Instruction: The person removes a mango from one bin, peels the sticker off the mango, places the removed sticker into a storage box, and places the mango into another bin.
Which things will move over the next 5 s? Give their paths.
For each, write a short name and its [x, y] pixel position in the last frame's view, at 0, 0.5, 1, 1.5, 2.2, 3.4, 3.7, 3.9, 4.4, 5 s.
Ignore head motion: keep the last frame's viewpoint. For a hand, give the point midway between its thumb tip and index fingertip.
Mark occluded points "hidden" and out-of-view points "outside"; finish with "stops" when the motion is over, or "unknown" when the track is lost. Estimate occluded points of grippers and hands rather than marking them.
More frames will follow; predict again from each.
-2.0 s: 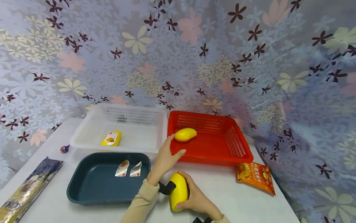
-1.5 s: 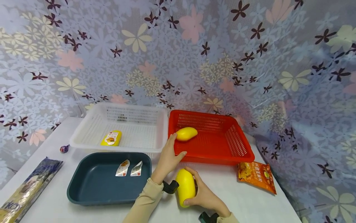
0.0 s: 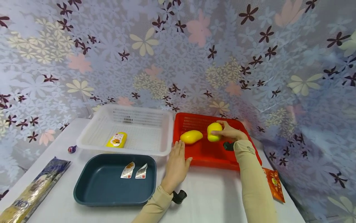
yellow mango: [215, 132] [206, 141] [208, 140] stops
right hand: [218, 126] [209, 134] [212, 132] [217, 129] [195, 143] [165, 143] stops

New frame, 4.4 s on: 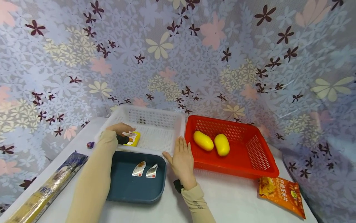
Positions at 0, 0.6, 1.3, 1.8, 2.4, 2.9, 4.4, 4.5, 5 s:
yellow mango: [132, 139] [134, 138] [138, 129] [150, 146] [167, 164] [188, 190] [190, 197] stops
white printed sticker: [131, 138] [135, 136] [138, 125] [149, 144] [167, 162] [188, 186] [194, 194] stops
left hand: [139, 129] [144, 136] [147, 121] [159, 140] [176, 155] [199, 178] [195, 186] stops
right hand: [176, 144] [175, 144] [175, 144] [175, 145] [185, 146] [214, 152] [195, 193] stops

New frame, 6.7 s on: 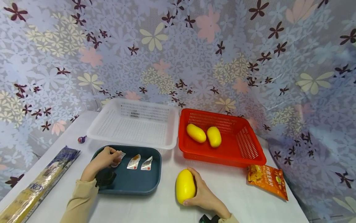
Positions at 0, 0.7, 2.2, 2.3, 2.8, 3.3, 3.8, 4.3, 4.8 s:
yellow mango: [185, 187] [185, 187] [187, 187] [187, 187] [188, 187] [198, 188] [230, 162] [238, 136] [233, 136]
left hand: [125, 154] [120, 151] [193, 140] [195, 141] [195, 144] stops
right hand: [190, 183] [190, 182] [190, 183] [190, 183] [191, 182] [204, 182] [233, 159] [241, 133] [236, 132]

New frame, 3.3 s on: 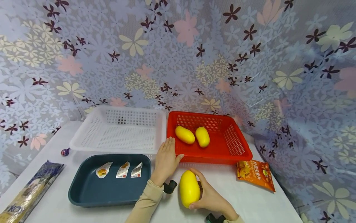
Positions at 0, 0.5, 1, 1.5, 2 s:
yellow mango: [189, 189] [217, 160] [224, 135] [220, 135] [216, 139]
right hand: [194, 183] [221, 157] [227, 131] [222, 131] [220, 134]

